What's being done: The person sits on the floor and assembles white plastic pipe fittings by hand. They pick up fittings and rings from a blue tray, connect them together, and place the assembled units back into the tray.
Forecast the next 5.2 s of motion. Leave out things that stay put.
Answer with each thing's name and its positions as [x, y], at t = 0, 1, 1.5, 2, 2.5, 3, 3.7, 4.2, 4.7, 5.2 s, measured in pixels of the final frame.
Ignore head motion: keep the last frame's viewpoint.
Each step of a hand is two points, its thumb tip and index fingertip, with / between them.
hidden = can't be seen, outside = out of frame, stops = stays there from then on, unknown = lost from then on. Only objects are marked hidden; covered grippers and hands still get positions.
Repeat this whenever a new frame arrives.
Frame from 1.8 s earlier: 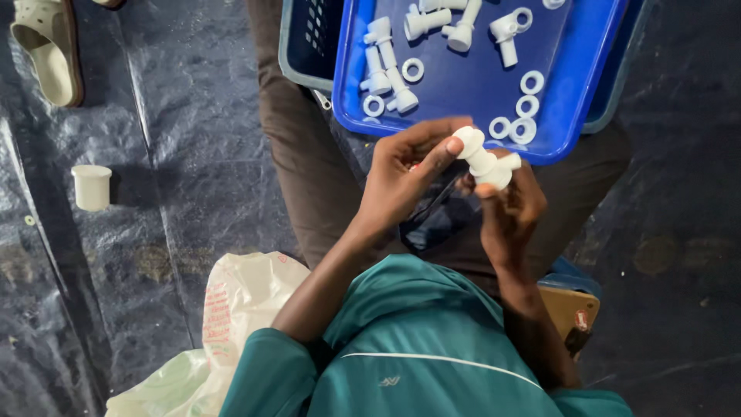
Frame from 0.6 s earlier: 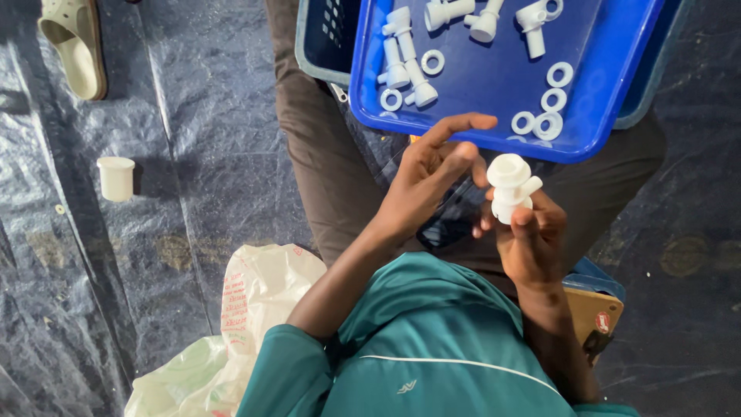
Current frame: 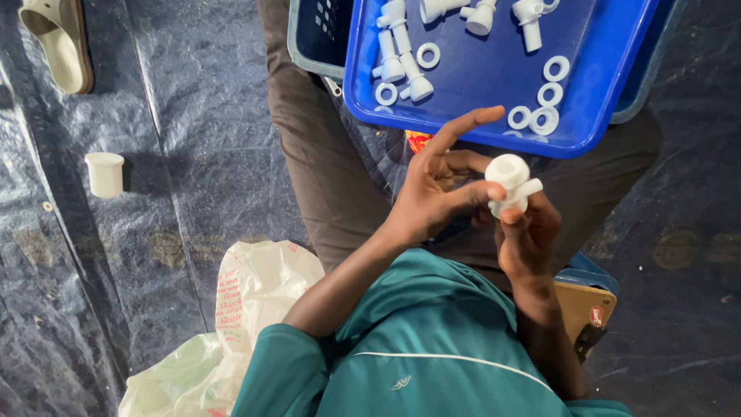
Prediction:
white plastic fitting with ring: [509, 186] [491, 213] [502, 211] [485, 191] [483, 193] [466, 187] hidden hidden hidden hidden
white plastic pipe fitting: [528, 21] [528, 21] [528, 21] [528, 21] [528, 21] [528, 21] [528, 21] [557, 34] [589, 49] [554, 112]
white plastic ring nut: [556, 68] [556, 68] [556, 68] [556, 68] [556, 68] [556, 68] [556, 68] [539, 79] [522, 90] [504, 118]
left hand: [493, 189]/[489, 112] [476, 170]/[495, 126] [490, 216]/[507, 188] [472, 180]/[486, 157] [470, 195]/[485, 168] [457, 178]/[481, 160] [531, 90]/[541, 99] [504, 99]/[518, 92] [505, 104]/[502, 98] [488, 118]/[496, 112]
right hand: [522, 218]/[495, 186] [530, 227]/[485, 192] [544, 210]/[495, 202] [497, 210]/[479, 198] [498, 167]/[486, 216] [499, 184]/[456, 194] [668, 80]/[663, 93] [531, 30]/outside [578, 64]/[603, 25] [554, 121]/[572, 92]

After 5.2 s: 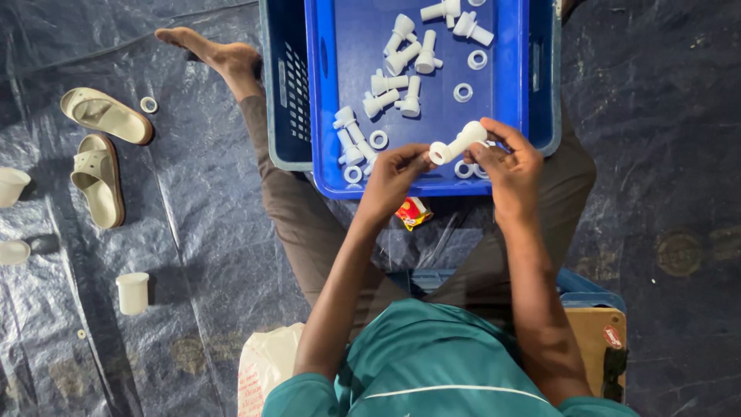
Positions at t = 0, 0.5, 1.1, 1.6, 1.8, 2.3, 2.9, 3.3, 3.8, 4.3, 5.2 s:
white plastic pipe fitting: [464, 139] [458, 141] [439, 144] [432, 145] [435, 148] [432, 149] [438, 154] [420, 163] [422, 161] [415, 169] [423, 168]
white plastic ring nut: [439, 153] [432, 150] [414, 143] [406, 143] [408, 147] [404, 149] [408, 154] [393, 159] [394, 154] [389, 160] [397, 161]
left hand: [428, 156]/[436, 150] [428, 163]/[437, 139] [413, 154]/[417, 123] [406, 154]/[409, 128] [406, 157]/[412, 130] [401, 159]/[409, 129] [407, 169]/[412, 138] [392, 163]/[392, 144] [393, 171]/[390, 148] [384, 168]/[383, 152] [401, 172]/[394, 143]
right hand: [474, 146]/[482, 122] [461, 152]/[480, 126] [456, 156]/[461, 131] [449, 160]/[445, 139] [452, 159]/[445, 141] [445, 163]/[454, 131] [454, 168]/[458, 136] [439, 184]/[445, 155] [437, 184]/[445, 158] [432, 188]/[440, 161] [446, 172]/[432, 153]

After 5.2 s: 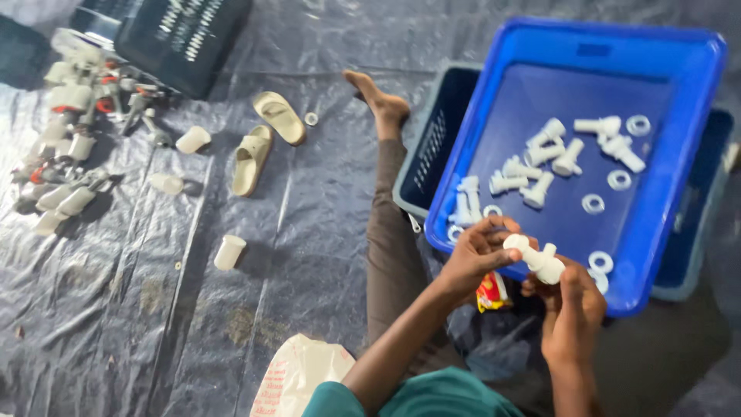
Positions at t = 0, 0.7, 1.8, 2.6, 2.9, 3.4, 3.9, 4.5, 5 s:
white plastic pipe fitting: [537, 261] [528, 257] [525, 254] [524, 251] [532, 253] [537, 253] [530, 262] [509, 267] [534, 279]
white plastic ring nut: [515, 246] [507, 238] [507, 233] [503, 233] [511, 238] [516, 239] [507, 244] [499, 246] [519, 256]
left hand: [517, 254]/[518, 229] [503, 238]/[508, 229] [497, 220]/[512, 227] [499, 226]/[512, 222] [508, 232]/[520, 228] [511, 230]/[523, 228] [511, 239]/[529, 227] [500, 231]/[516, 227] [523, 249]/[539, 244]
right hand: [561, 271]/[550, 252] [519, 279]/[558, 255] [519, 271]/[550, 250] [526, 278]/[552, 253] [539, 272]/[556, 259] [538, 276]/[555, 260] [539, 280]/[553, 270] [504, 281]/[527, 265] [531, 291]/[535, 287]

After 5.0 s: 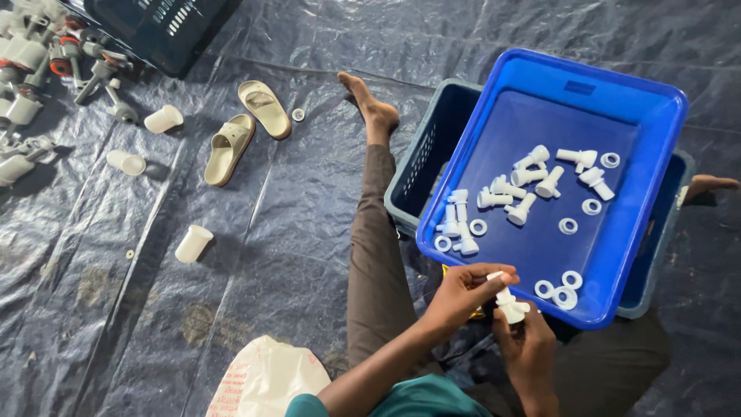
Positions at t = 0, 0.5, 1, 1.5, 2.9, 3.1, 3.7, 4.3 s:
white plastic pipe fitting: [508, 303] [524, 312] [544, 334] [536, 340] hidden hidden hidden hidden
white plastic ring nut: [498, 281] [513, 288] [528, 308] [531, 313] hidden hidden hidden hidden
white plastic pipe fitting: [521, 210] [521, 210] [521, 210] [521, 210] [537, 229] [521, 227] [531, 258] [538, 261]
white plastic ring nut: [571, 279] [571, 279] [571, 279] [571, 279] hidden [562, 279] [557, 273] [550, 287]
left hand: [503, 274]/[515, 272] [508, 292]/[521, 284] [523, 318]/[534, 307] [523, 329]/[547, 313] [519, 249]/[535, 238] [503, 250]/[516, 238] [519, 282]/[530, 273] [522, 301]/[538, 284]
right hand: [506, 314]/[505, 312] [517, 326]/[524, 321] [539, 350]/[536, 348] [562, 346]/[523, 363] [567, 304]/[564, 296] [562, 288]/[562, 282] [547, 293]/[552, 280] [537, 312]/[547, 287]

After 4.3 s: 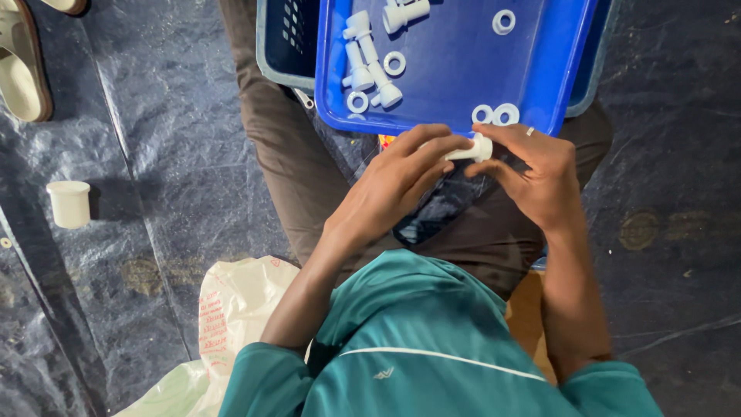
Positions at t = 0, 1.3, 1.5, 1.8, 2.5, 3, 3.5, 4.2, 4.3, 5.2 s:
white plastic pipe fitting: [460, 151] [465, 159] [460, 158] [461, 164] [485, 158] [478, 181] [497, 198] [496, 220] [504, 224] [501, 236]
white plastic ring nut: [483, 147] [489, 165] [485, 163] [484, 171] [497, 150] [487, 168] [479, 175] [472, 198] [480, 208] [497, 219]
left hand: [450, 171]/[467, 140] [449, 185]/[456, 149] [446, 185]/[451, 149] [444, 187]/[450, 153] [452, 165]/[459, 131] [483, 197]/[462, 160] [462, 190]/[471, 169] [464, 208]/[479, 196] [463, 226]/[483, 205] [482, 261]/[494, 223]
right hand: [470, 166]/[479, 128] [490, 189]/[495, 170] [509, 190]/[502, 187] [497, 204]/[504, 183] [442, 184]/[451, 157] [443, 195]/[460, 180] [483, 199]/[466, 213] [477, 214]/[454, 221] [489, 215]/[460, 238] [499, 221]/[467, 240]

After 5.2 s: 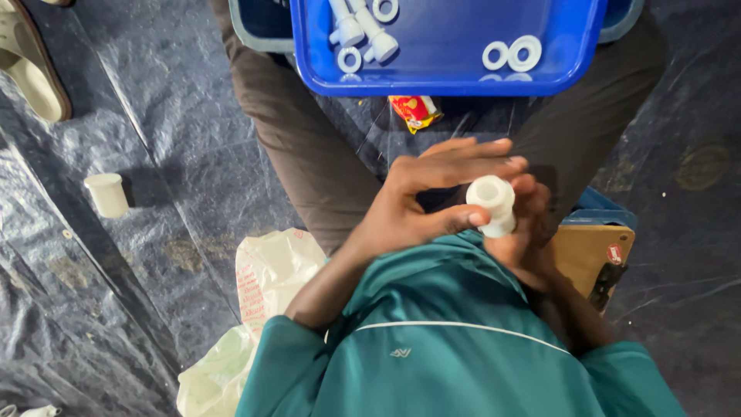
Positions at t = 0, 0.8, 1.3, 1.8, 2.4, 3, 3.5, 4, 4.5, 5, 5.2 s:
white plastic pipe fitting: [497, 217] [496, 224] [601, 91] hidden hidden hidden hidden hidden hidden hidden hidden
white plastic ring nut: [490, 196] [566, 100] [605, 52] hidden hidden hidden hidden hidden hidden hidden hidden
white plastic pipe fitting: outside outside outside outside outside [439, 5] [446, 20] [446, 35] [439, 45] [433, 55] [436, 68]
white plastic ring nut: [384, 9] [384, 9] [384, 9] [361, 10] [335, 11] [393, 41] [392, 33] [401, 37] [394, 39] [400, 43] [408, 44]
left hand: [489, 237]/[504, 191] [465, 258]/[494, 248] [406, 62]/[393, 20] [397, 28]/outside [346, 19]/outside [390, 45]/[397, 15] [384, 55]/[393, 2] [402, 71]/[403, 27] [397, 70]/[394, 17] [401, 72]/[397, 22] [409, 79]/[404, 25]
right hand: [521, 182]/[486, 205] [498, 170]/[468, 213] [650, 87]/[583, 111] outside outside [445, 47]/outside [436, 75]/outside [438, 71]/[456, 59] [427, 92]/[464, 58] [448, 64]/[455, 102] [473, 50]/[440, 111]

